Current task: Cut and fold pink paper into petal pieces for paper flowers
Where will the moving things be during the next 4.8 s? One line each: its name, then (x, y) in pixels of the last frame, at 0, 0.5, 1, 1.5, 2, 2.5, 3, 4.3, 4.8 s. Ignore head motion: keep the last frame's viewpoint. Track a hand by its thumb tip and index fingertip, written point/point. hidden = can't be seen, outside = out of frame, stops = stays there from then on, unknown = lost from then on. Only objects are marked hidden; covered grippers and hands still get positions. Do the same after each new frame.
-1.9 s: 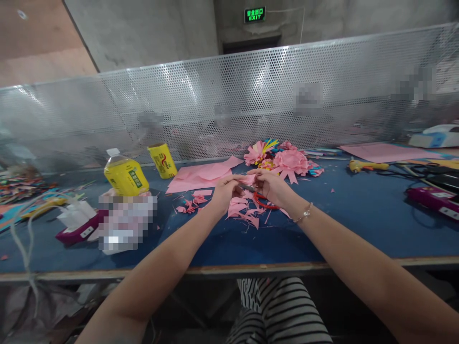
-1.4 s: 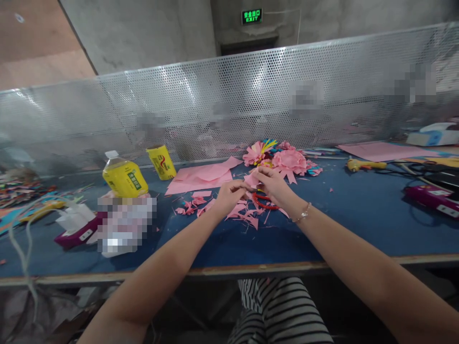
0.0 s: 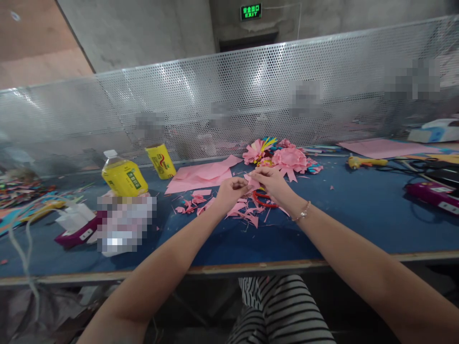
left hand: (255, 186)/(248, 186) (255, 187)/(248, 187) (256, 187)/(249, 187) (254, 185)/(248, 188) (253, 185)/(251, 188) (252, 190)/(250, 189) (252, 187)/(252, 190) (246, 183)/(246, 183) (241, 180)/(242, 179)

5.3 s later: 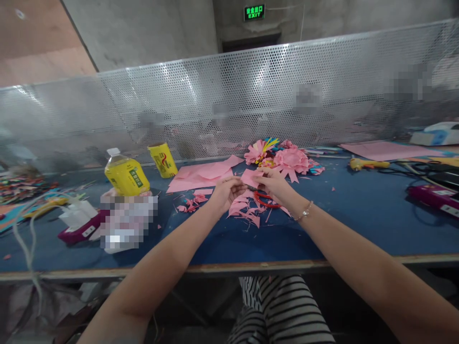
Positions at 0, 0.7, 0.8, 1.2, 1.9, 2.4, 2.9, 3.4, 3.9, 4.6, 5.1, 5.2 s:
small pink paper piece: (250, 179) (249, 180) (249, 181) (251, 183) (248, 188) (251, 186) (251, 178) (247, 181) (246, 185) (237, 181) (233, 177) (232, 177)
red-handled scissors: (264, 200) (264, 200) (264, 200) (264, 200) (264, 200) (264, 200) (264, 200) (264, 200) (264, 200) (261, 193) (251, 179) (251, 182)
left hand: (241, 183)/(241, 179) (239, 174)/(242, 180) (241, 175)/(244, 181) (250, 186)/(249, 184) (249, 185)/(248, 188) (250, 185)/(247, 187) (246, 180)/(247, 185) (239, 178)/(242, 179) (245, 179)/(245, 182) (236, 180)/(233, 180) (231, 170)/(233, 177) (229, 169)/(232, 176)
right hand: (253, 178)/(254, 176) (253, 180)/(253, 177) (253, 181)/(252, 179) (258, 177)/(253, 176) (250, 181)/(251, 188) (255, 175)/(258, 181) (261, 169)/(259, 171) (250, 186)/(247, 171) (249, 181)/(251, 185) (261, 196)/(266, 194) (247, 182)/(250, 184) (246, 184)/(249, 186)

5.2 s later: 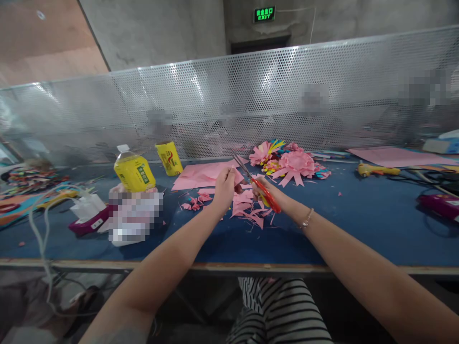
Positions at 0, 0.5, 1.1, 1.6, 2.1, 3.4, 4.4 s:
small pink paper piece: (237, 177) (235, 175) (236, 176) (236, 176) (240, 178) (253, 183) (252, 184)
red-handled scissors: (257, 183) (254, 188) (254, 187) (252, 186) (258, 188) (267, 201) (267, 201)
left hand: (235, 169)/(238, 176) (233, 171)/(232, 176) (235, 172)/(234, 178) (235, 171)/(233, 179) (238, 174)/(237, 181) (251, 183)/(252, 182) (252, 192)/(253, 183)

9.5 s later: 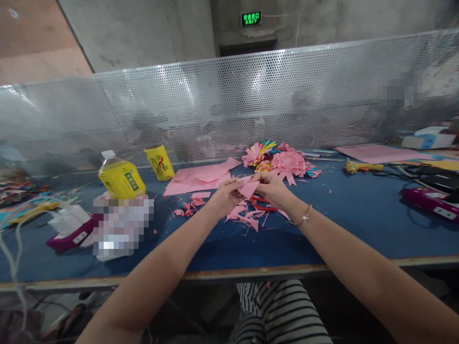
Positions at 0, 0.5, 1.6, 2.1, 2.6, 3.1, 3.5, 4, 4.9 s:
right hand: (250, 186)/(253, 184) (250, 185)/(256, 184) (249, 183)/(249, 181) (249, 183)/(249, 182) (247, 183)/(248, 182) (248, 183)/(250, 184) (255, 175)/(256, 179) (250, 186)/(247, 182) (257, 179)/(249, 180)

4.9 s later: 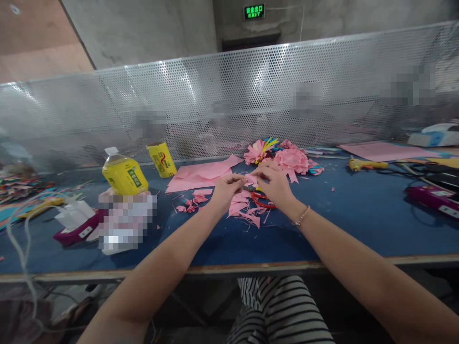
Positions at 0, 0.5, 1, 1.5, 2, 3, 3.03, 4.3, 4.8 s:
right hand: (259, 176)/(251, 177) (254, 179)/(249, 179) (253, 179)/(249, 178) (253, 178)/(252, 177) (254, 179)/(248, 178) (254, 179)/(249, 177) (255, 179)/(249, 176) (247, 184)/(245, 185) (247, 182)/(248, 187)

